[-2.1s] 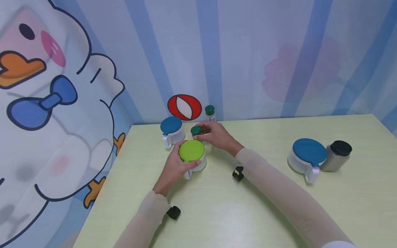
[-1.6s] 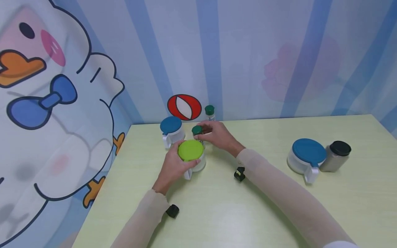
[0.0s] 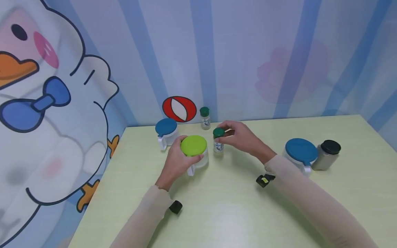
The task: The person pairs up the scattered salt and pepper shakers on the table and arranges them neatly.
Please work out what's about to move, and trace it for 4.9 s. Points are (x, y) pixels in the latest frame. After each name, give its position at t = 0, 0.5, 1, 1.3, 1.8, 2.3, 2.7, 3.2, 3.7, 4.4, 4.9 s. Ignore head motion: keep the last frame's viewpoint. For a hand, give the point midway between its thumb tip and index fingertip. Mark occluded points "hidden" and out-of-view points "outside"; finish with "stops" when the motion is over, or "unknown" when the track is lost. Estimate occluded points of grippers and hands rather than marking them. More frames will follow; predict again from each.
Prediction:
white seasoning pot with lime green lid: (195, 151) (203, 150) (212, 149) (219, 150) (227, 152) (235, 153) (240, 154) (244, 156) stops
small glass shaker with green cap: (218, 141) (227, 142) (240, 146) (247, 147) (255, 149) (261, 153) stops
left hand: (195, 144) (202, 142) (212, 142) (218, 142) (226, 144) (233, 146) (238, 146) (241, 148) stops
right hand: (214, 135) (223, 137) (235, 141) (242, 141) (249, 143) (255, 146) stops

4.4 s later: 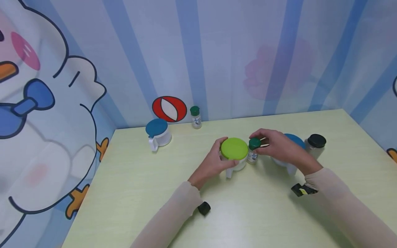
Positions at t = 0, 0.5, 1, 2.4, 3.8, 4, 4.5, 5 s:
left hand: (230, 147) (231, 147) (232, 146) (210, 142) (169, 126) (164, 124) (159, 123) (157, 122)
right hand: (247, 143) (247, 143) (248, 144) (237, 130) (201, 115) (199, 114) (196, 111) (194, 109)

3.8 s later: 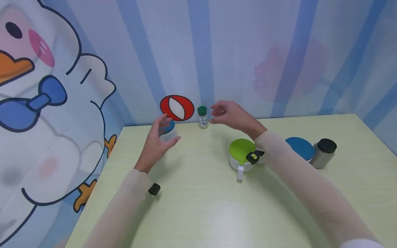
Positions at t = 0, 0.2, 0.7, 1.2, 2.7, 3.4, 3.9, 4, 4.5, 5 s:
white seasoning pot with blue lid: (166, 132) (166, 132) (166, 132) (166, 132) (166, 133) (166, 134) (167, 134) (168, 135) (170, 138) (174, 143)
small glass shaker with green cap: (203, 117) (203, 117) (203, 117) (203, 117) (204, 118) (204, 119) (203, 118) (202, 119) (205, 123) (205, 128)
left hand: (176, 125) (171, 123) (166, 122) (164, 121) (167, 127) (167, 128) (169, 127) (169, 128) (171, 131) (175, 135)
right hand: (209, 115) (206, 114) (203, 111) (201, 109) (200, 114) (200, 114) (199, 114) (199, 114) (200, 117) (200, 124)

